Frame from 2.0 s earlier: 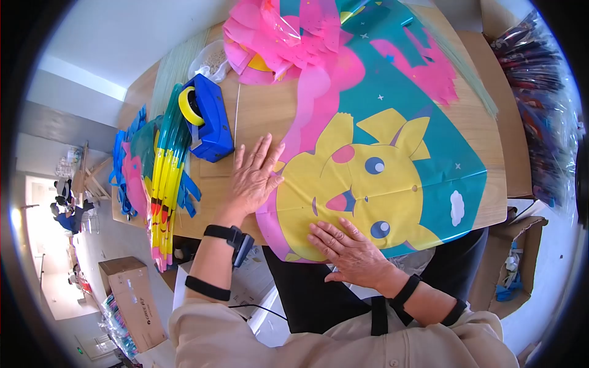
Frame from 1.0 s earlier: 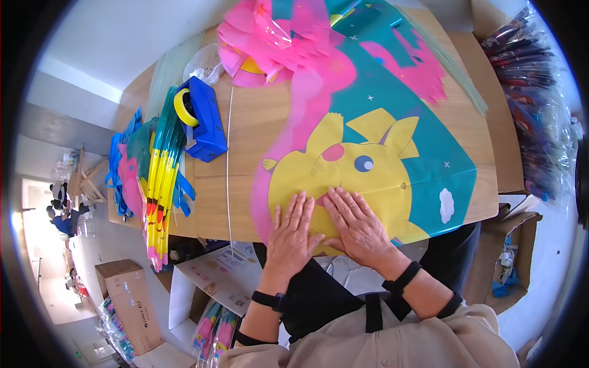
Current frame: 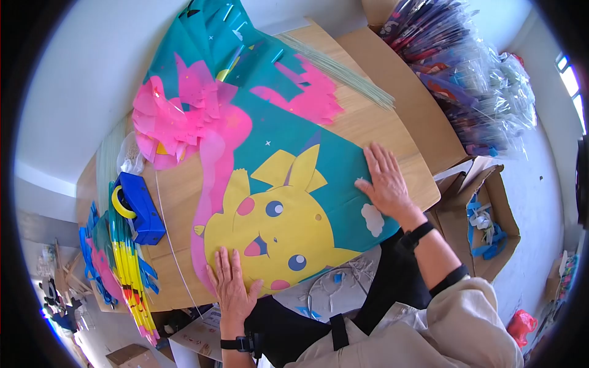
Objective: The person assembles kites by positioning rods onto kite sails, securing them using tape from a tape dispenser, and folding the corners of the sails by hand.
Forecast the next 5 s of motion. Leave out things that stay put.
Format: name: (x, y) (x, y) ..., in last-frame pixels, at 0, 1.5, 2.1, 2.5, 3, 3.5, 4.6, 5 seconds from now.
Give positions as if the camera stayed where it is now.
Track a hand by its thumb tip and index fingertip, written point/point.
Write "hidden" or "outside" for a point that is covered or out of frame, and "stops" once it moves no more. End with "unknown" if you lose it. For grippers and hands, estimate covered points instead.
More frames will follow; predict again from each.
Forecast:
thin pale kite rod: hidden (329, 118) (327, 206) (326, 213) (325, 214) (331, 206) stops
left hand: (258, 277)/(232, 250) (290, 264)/(269, 236) (289, 254)/(289, 248) (273, 251)/(273, 246) (271, 249)/(272, 243) (328, 212)/(327, 203) (317, 215)/(318, 211) (317, 215)/(316, 214)
right hand: (358, 179)/(370, 146) (376, 215)/(375, 220) (358, 233)/(361, 232) (369, 204)/(373, 193) (369, 198)/(372, 188) (368, 196)/(371, 185) stops

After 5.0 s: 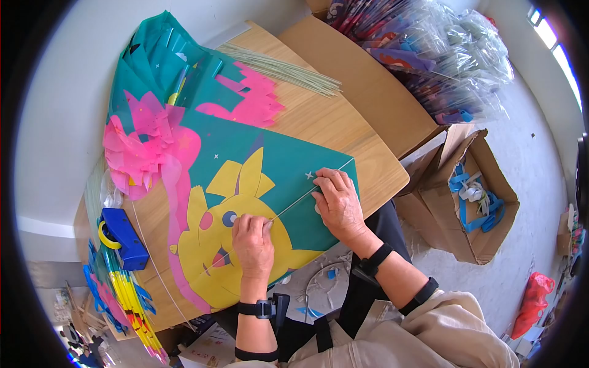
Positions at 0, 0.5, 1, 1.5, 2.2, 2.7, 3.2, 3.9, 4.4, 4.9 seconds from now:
thin pale kite rod: (154, 265) (154, 265) (154, 265) (154, 265) (154, 269) (166, 298) (173, 320) (173, 321) (174, 332) (172, 316)
long strip of clear tape: hidden hidden hidden hidden hidden hidden (125, 260) (122, 262) (200, 355) (195, 338)
left hand: (268, 222)/(265, 221) (268, 221)/(264, 222) (264, 222)/(262, 220) (225, 240)/(219, 236) (184, 317)/(181, 319) (200, 341)/(201, 340) (118, 260)/(115, 260) (117, 258)/(113, 262) outside outside
right hand: (318, 194)/(318, 178) (318, 193)/(318, 179) (316, 192)/(317, 179) (318, 194)/(317, 176) (197, 327)/(205, 326) (192, 330)/(202, 334) (211, 349)/(220, 354) (209, 345)/(217, 350) (206, 349)/(211, 353) (202, 337)/(207, 340)

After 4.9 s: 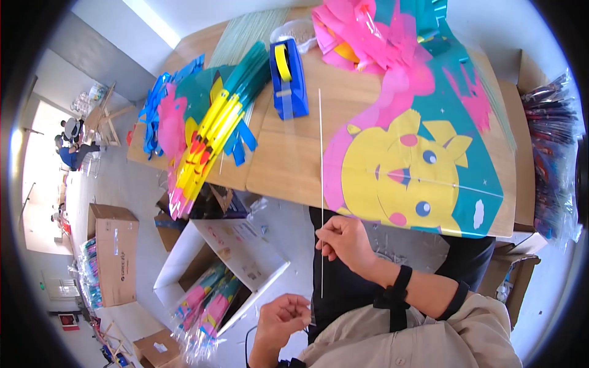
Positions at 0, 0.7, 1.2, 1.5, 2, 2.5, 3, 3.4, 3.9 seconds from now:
thin pale kite rod: (322, 184) (317, 123) stops
long strip of clear tape: (300, 225) (287, 193) (294, 197) (292, 207) (375, 224) (466, 194) (466, 182) (462, 183) (456, 184)
left hand: (308, 317)/(306, 300) (299, 310)/(298, 297) (293, 309)/(296, 300) (291, 310)/(293, 303) (281, 287)/(286, 275) (352, 207)/(356, 187) (365, 161)/(368, 146) (359, 164)/(363, 148) (360, 166)/(361, 149)
right hand: (319, 230)/(321, 237) (288, 90)/(289, 96) (291, 107)/(296, 112) (285, 119)/(289, 120) (463, 132)/(468, 133) (511, 208)/(511, 212) (507, 199)/(509, 200) stops

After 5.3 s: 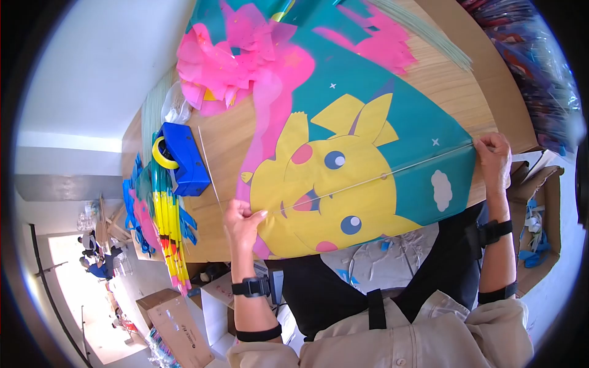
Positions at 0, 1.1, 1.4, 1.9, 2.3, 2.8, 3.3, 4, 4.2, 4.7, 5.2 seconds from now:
teal and pink Pikachu kite sail: (341, 172) (371, 167) (390, 160) (391, 162) (389, 158) (379, 183) (384, 189) (351, 180) (328, 208) (304, 193) (305, 193)
long strip of clear tape: (383, 176) (393, 184) hidden hidden hidden hidden hidden hidden hidden hidden hidden
left hand: (264, 213)/(250, 202) (482, 140)/(486, 127) (484, 131)/(490, 128) (488, 135)/(491, 132) (483, 127)/(484, 125) (436, 265)/(438, 220) (313, 201)/(336, 175) (306, 105)/(294, 105) (232, 107)/(228, 112) (170, 181)/(168, 177) (172, 180)/(167, 179)
right hand: (477, 138)/(483, 142) (482, 142)/(484, 145) (487, 138)/(490, 144) (488, 143)/(489, 141) (495, 147)/(482, 146) (448, 194)/(422, 191) (480, 202)/(485, 184) (460, 162)/(457, 170) (452, 161)/(454, 170) (438, 161)/(439, 168) (437, 162)/(440, 170)

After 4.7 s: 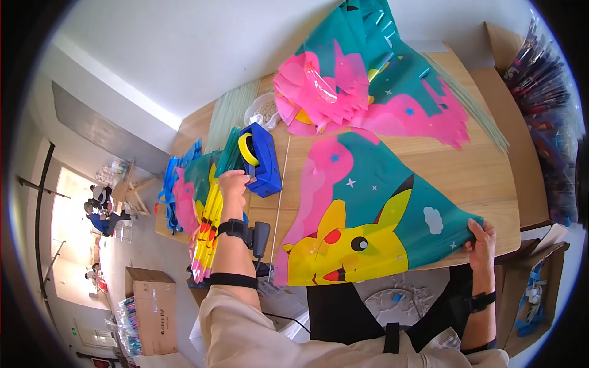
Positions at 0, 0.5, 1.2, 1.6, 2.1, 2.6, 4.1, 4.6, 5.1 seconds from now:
teal and pink Pikachu kite sail: (368, 221) (368, 221) (368, 220) (385, 220) (426, 218) (431, 219) (460, 244) (445, 221) (439, 263)
short piece of clear tape: hidden (252, 178) (254, 189) (331, 183) (490, 221) (483, 223) (494, 221) hidden hidden
left hand: (246, 174)/(244, 170) (249, 174)/(244, 171) (254, 189)/(249, 191) (335, 188)/(327, 176) (493, 215)/(494, 200) (486, 214)/(489, 200) (486, 227)/(480, 225) (474, 231)/(471, 229) (483, 323)/(495, 293)
right hand: (471, 216)/(470, 221) (470, 216)/(470, 224) (474, 217)/(473, 221) (477, 221)/(477, 222) (487, 220)/(480, 223) (488, 224)/(482, 224) (492, 225)/(488, 228) (504, 229)/(490, 242) (495, 246)/(489, 248)

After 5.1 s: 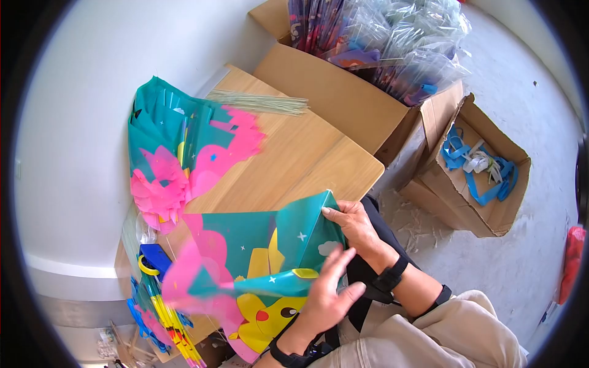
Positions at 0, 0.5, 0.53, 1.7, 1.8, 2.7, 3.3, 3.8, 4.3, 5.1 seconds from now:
teal and pink Pikachu kite sail: (262, 267) (244, 258) (245, 258) (253, 256) (254, 257) (252, 254) (250, 254) (248, 255) (244, 254) (190, 292)
thin pale kite rod: (307, 248) (305, 237) (306, 237) (304, 241) (305, 242) (301, 244) (300, 245) hidden hidden hidden
short piece of clear tape: hidden hidden hidden (319, 200) (320, 201) (316, 201) (310, 209) hidden hidden hidden
left hand: (362, 282)/(352, 247) (323, 216)/(317, 209) (323, 216)/(317, 211) (321, 214)/(308, 220) (321, 215)/(305, 221) (320, 215)/(303, 220) (319, 217)/(310, 218) (317, 217)/(306, 221) (296, 298)/(287, 287) (197, 321)/(189, 323)
right hand: (323, 207)/(318, 212) (315, 218)/(314, 222) (316, 219)/(316, 222) (317, 189)/(324, 197) (318, 190)/(324, 197) (313, 194)/(322, 199) (312, 201)/(324, 203) (311, 211)/(323, 207) (322, 201)/(330, 206) (287, 226)/(298, 224)

